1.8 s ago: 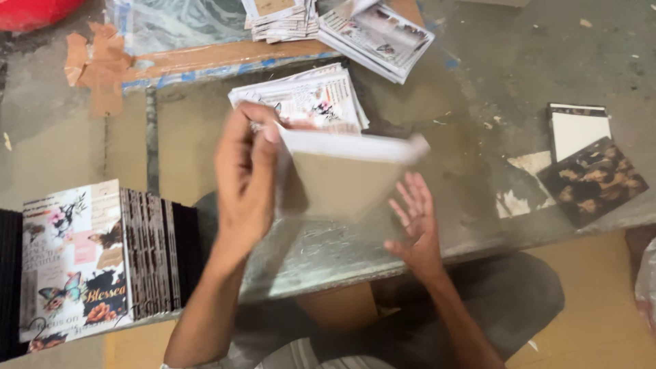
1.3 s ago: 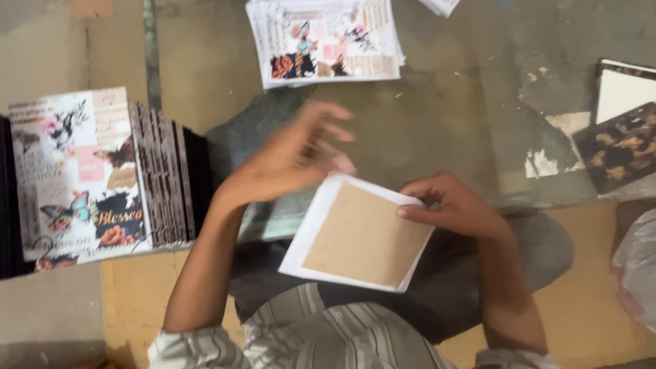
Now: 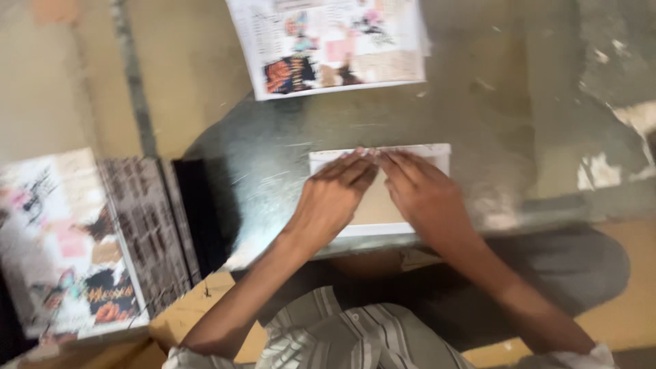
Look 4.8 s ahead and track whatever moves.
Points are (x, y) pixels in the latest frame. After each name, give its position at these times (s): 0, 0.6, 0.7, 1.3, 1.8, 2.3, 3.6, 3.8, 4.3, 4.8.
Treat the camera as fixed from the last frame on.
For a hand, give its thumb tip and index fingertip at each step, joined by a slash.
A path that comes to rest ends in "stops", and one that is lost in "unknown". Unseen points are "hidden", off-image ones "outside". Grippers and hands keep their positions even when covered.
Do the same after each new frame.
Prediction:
cardboard cover wrapped in butterfly-print paper: (379, 191) (358, 177) (359, 178) (366, 209) (397, 165) (391, 170) (447, 151) (445, 153) (412, 180) (416, 180)
left hand: (352, 187)/(372, 163) (333, 136)/(315, 131) (338, 136)/(316, 142) (326, 186)/(348, 132) (355, 160)/(376, 128) (341, 170)/(356, 148) (370, 191)/(363, 204) (377, 195)/(371, 203) (380, 164)/(379, 184) (380, 170)/(377, 131)
right hand: (390, 189)/(387, 159) (355, 202)/(398, 127) (359, 198)/(417, 121) (415, 217)/(412, 201) (425, 155)/(412, 128) (390, 187)/(408, 142) (433, 179)/(440, 156) (429, 182)/(434, 157) (406, 206)/(405, 186) (405, 205)/(404, 188)

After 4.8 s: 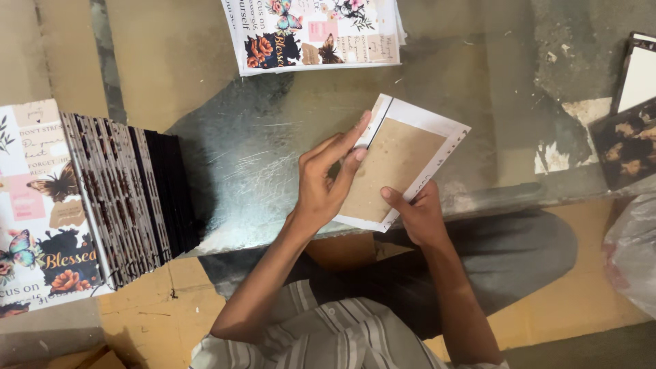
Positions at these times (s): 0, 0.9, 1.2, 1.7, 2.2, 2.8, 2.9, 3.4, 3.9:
cardboard cover wrapped in butterfly-print paper: (397, 164) (370, 177) (383, 169) (368, 183) (369, 186) (365, 197) (364, 196) (361, 203) (360, 204)
left hand: (365, 150)/(363, 112) (325, 158)/(336, 168) (334, 133)/(355, 150) (341, 119)/(354, 141) (354, 143)/(359, 131) (347, 157)/(346, 128) (355, 168)/(352, 135) (353, 125)/(354, 120) (399, 143)/(411, 115)
right hand: (385, 191)/(384, 175) (377, 199)/(374, 184) (445, 140)/(422, 129) (414, 130)/(402, 135) (404, 140)/(397, 138) (388, 152)/(389, 147) (389, 153)/(390, 148) (368, 198)/(367, 148) (366, 197)/(406, 155)

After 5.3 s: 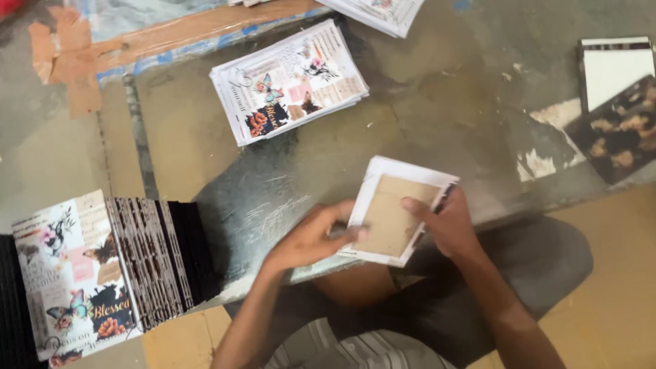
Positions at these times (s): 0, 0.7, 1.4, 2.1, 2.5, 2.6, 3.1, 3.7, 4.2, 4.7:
cardboard cover wrapped in butterfly-print paper: (398, 212) (369, 224) (362, 241) (361, 232) (354, 242) (355, 243) (360, 233) (33, 281) (47, 255) (66, 256)
left hand: (358, 223)/(366, 212) (346, 184)/(356, 192) (358, 223)/(359, 181) (328, 123)/(341, 123) (388, 162)/(387, 146) (385, 142)/(387, 126) (399, 161)/(381, 146) (14, 362)/outside (158, 262)/(85, 239) (366, 95)/(354, 70)
right hand: (406, 204)/(409, 186) (403, 183)/(393, 189) (388, 204)/(386, 196) (373, 232)/(372, 197) (368, 233)/(403, 185) (368, 236)/(420, 181) (372, 266)/(396, 196) (385, 200)/(438, 165) (394, 193)/(434, 156) (403, 189)/(425, 150)

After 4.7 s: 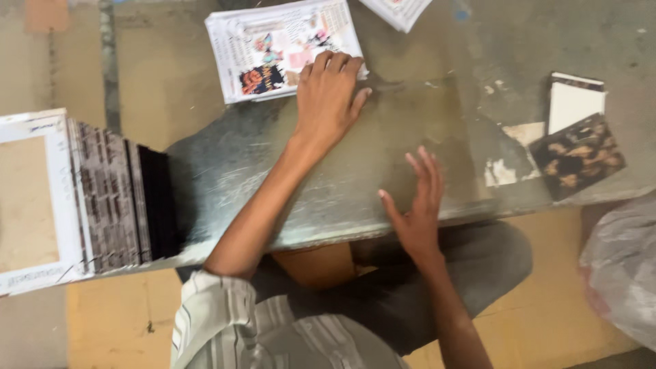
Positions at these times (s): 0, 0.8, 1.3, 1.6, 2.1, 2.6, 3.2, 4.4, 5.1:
cardboard cover wrapped in butterfly-print paper: (287, 51) (276, 51) (275, 54) (276, 51) (273, 56) outside (325, 213) (343, 194) (349, 198)
left hand: (362, 94)/(355, 66) (330, 63)/(325, 65) (318, 88)/(311, 91) (316, 91)/(310, 89) (307, 85)/(300, 80) (212, 2)/(221, 18) (285, 168)/(277, 109) (315, 188)/(323, 175) (323, 168)/(306, 175)
right hand: (382, 192)/(411, 156) (386, 183)/(412, 151) (389, 183)/(412, 152) (377, 167)/(396, 133) (330, 120)/(349, 71) (322, 129)/(343, 81) (367, 221)/(360, 196) (354, 196)/(373, 159) (355, 216)/(423, 148)

